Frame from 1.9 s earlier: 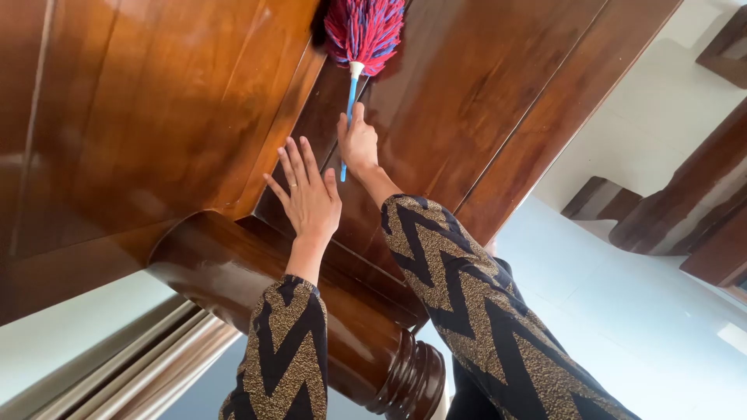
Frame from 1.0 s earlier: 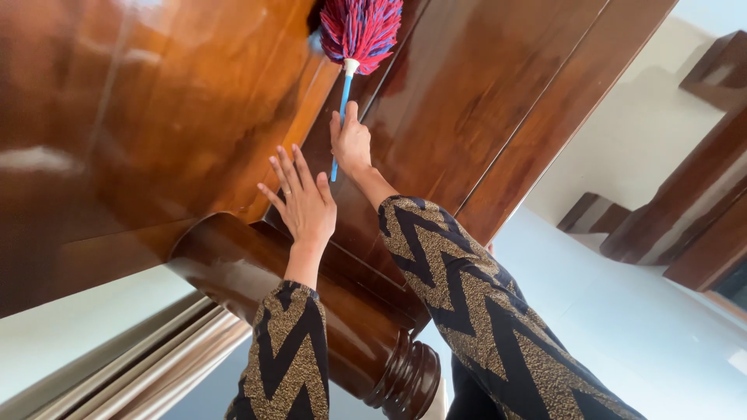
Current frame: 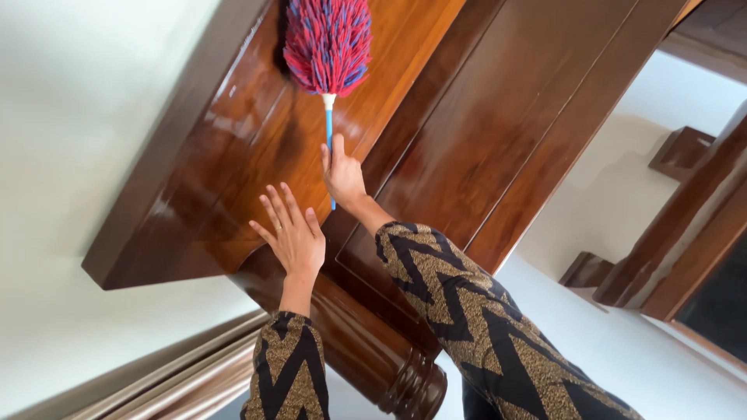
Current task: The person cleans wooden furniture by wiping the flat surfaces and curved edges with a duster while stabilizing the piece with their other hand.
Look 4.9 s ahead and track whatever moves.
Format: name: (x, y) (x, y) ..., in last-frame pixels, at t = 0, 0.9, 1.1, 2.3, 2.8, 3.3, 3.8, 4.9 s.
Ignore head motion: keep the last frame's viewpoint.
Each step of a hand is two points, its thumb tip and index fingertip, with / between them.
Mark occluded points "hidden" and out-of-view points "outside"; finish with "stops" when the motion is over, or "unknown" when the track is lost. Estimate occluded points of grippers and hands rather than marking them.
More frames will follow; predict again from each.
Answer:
red and blue yarn duster with blue handle: (328, 54) (323, 86) (324, 100) (342, 111) (339, 95) (332, 82) (331, 85) (335, 103)
left hand: (308, 209)/(282, 185) (302, 223)/(274, 198) (304, 225)/(277, 201) (302, 232)/(279, 201) (310, 232)/(290, 198) (311, 221)/(287, 194) (309, 214)/(286, 188) (300, 220)/(277, 191)
right hand: (322, 147)/(332, 148) (311, 155)/(319, 158) (313, 160)/(321, 164) (321, 165)/(330, 170) (320, 161)/(331, 161) (316, 161)/(327, 161) (313, 161)/(324, 162) (315, 167)/(325, 172)

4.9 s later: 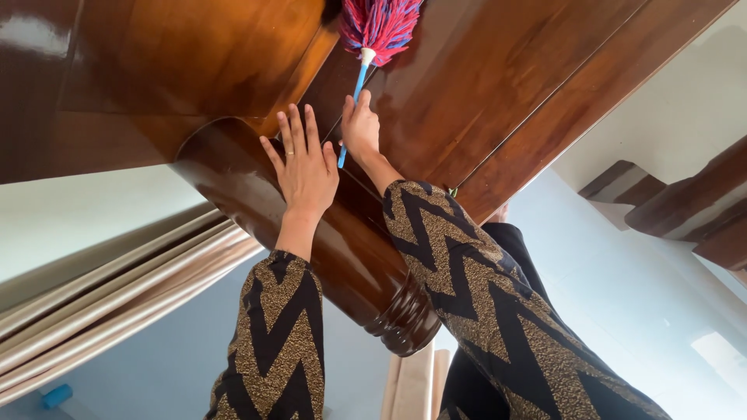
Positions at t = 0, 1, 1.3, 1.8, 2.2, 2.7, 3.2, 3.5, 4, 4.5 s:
red and blue yarn duster with blue handle: (378, 21) outside outside outside outside outside outside outside outside outside
left hand: (328, 145)/(306, 107) (344, 124)/(322, 92) (347, 112)/(322, 81) (345, 112)/(322, 81) (343, 113)/(319, 82) (333, 107)/(299, 75) (328, 112)/(295, 80) (329, 113)/(297, 81) (328, 115)/(296, 84) (336, 131)/(305, 104)
right hand: (346, 96)/(355, 105) (360, 93)/(369, 95) (359, 76)/(370, 80) (353, 82)/(365, 83) (356, 68)/(367, 70) (349, 69)/(358, 73) (351, 73)/(359, 80) (352, 77)/(361, 85) (349, 67)/(358, 77) (356, 76)/(364, 84)

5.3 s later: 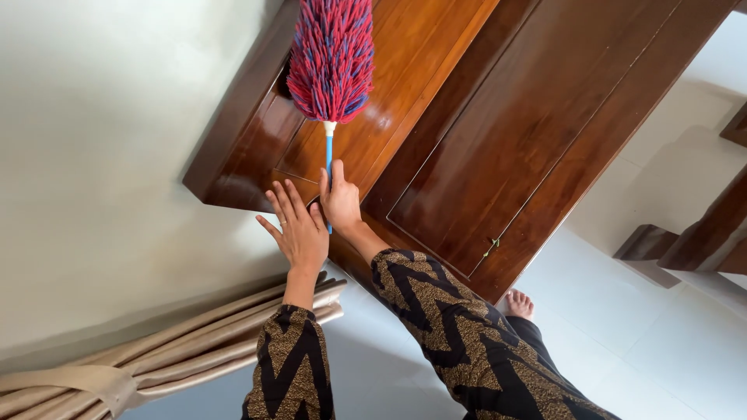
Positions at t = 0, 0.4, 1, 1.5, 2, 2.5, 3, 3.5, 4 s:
red and blue yarn duster with blue handle: (331, 79) (336, 73) (352, 73) (356, 79) (359, 82) (375, 84) (357, 75) (349, 76) (346, 126)
left hand: (314, 205)/(286, 182) (313, 201)/(284, 178) (312, 188)/(284, 166) (311, 188)/(284, 164) (307, 191)/(280, 166) (316, 191)/(289, 166) (319, 197)/(295, 167) (316, 203)/(296, 172) (309, 243)/(291, 214)
right hand: (320, 172)/(331, 171) (316, 163)/(325, 165) (323, 144)/(329, 152) (328, 142)/(336, 151) (328, 146)/(338, 154) (333, 168)/(344, 170) (325, 178)/(335, 174) (322, 177)/(333, 178) (316, 203)/(325, 205)

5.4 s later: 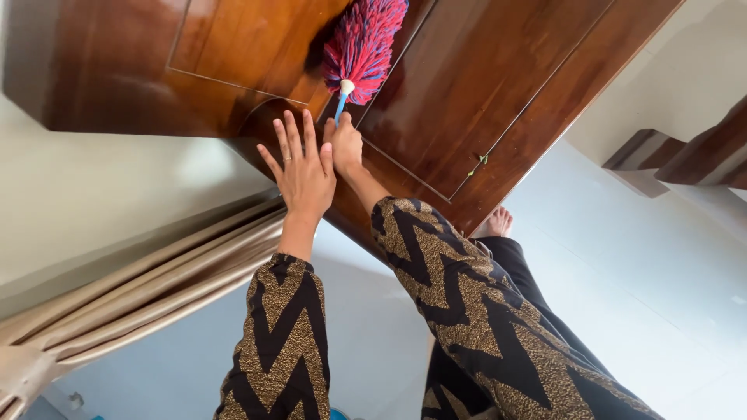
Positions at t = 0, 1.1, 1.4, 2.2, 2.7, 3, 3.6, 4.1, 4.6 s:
red and blue yarn duster with blue handle: (361, 54) (276, 24) (250, 23) (357, 70) (366, 102) (369, 105) (339, 97) (277, 64) (212, 67)
left hand: (326, 145)/(305, 112) (270, 171)/(250, 132) (259, 172)/(240, 133) (318, 182)/(307, 149) (325, 175)/(314, 145) (327, 180)/(314, 150) (282, 178)/(263, 148) (238, 201)/(217, 164) (233, 225)/(208, 186)
right hand: (328, 120)/(339, 127) (275, 148)/(288, 146) (261, 154)/(274, 151) (330, 127)/(337, 134) (347, 132)/(345, 141) (348, 135)/(347, 143) (307, 155)/(312, 162) (248, 179)/(259, 174) (227, 189)/(242, 185)

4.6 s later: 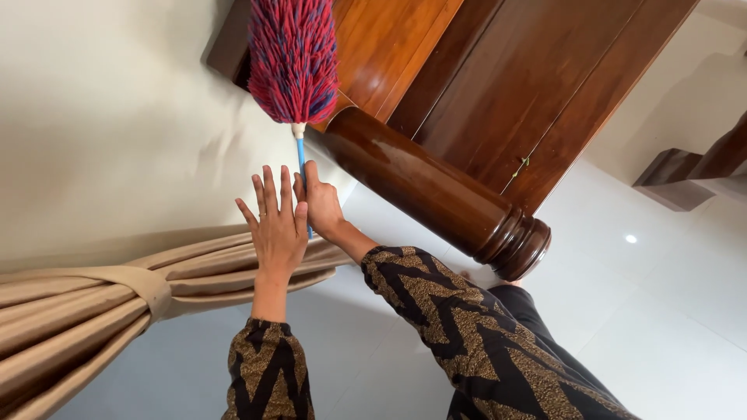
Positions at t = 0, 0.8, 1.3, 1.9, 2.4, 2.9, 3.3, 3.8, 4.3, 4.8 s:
red and blue yarn duster with blue handle: (294, 77) (356, 93) (383, 111) (389, 118) (382, 117) (387, 108) (385, 109) (385, 105) (391, 139) (413, 89)
left hand: (303, 202)/(284, 168) (335, 183)/(320, 150) (354, 167)/(341, 137) (351, 164)/(339, 137) (346, 157)/(333, 130) (364, 164)/(348, 135) (382, 159)/(367, 131) (389, 142)/(372, 120) (389, 144)/(373, 121) (391, 141)/(378, 120)
right hand: (294, 180)/(306, 177) (323, 161)/(335, 168) (354, 155)/(360, 162) (362, 147)/(359, 157) (372, 146)/(374, 154) (391, 140)/(396, 156) (398, 137)/(399, 151) (405, 120)/(402, 131) (401, 164)/(402, 172) (422, 103)/(425, 118)

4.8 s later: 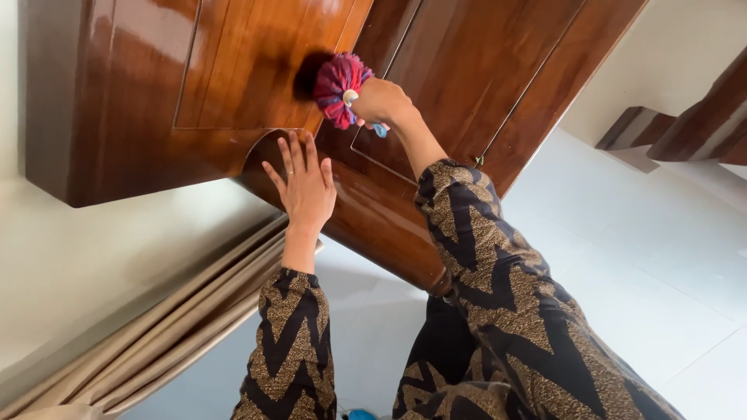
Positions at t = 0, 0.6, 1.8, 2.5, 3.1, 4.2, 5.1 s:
red and blue yarn duster with blue handle: (342, 90) (323, 115) (323, 110) (359, 67) (320, 106) (318, 78) (224, 139)
left hand: (325, 161)/(306, 134) (316, 167)/(297, 141) (298, 182)/(279, 155) (299, 181)/(279, 154) (292, 182)/(273, 153) (278, 182)/(250, 153) (228, 242)/(188, 219)
right hand: (355, 107)/(362, 123) (334, 116)/(338, 129) (309, 140)/(309, 147) (326, 109)/(323, 116) (294, 133)/(292, 137) (301, 181)/(309, 185) (266, 246)/(276, 239)

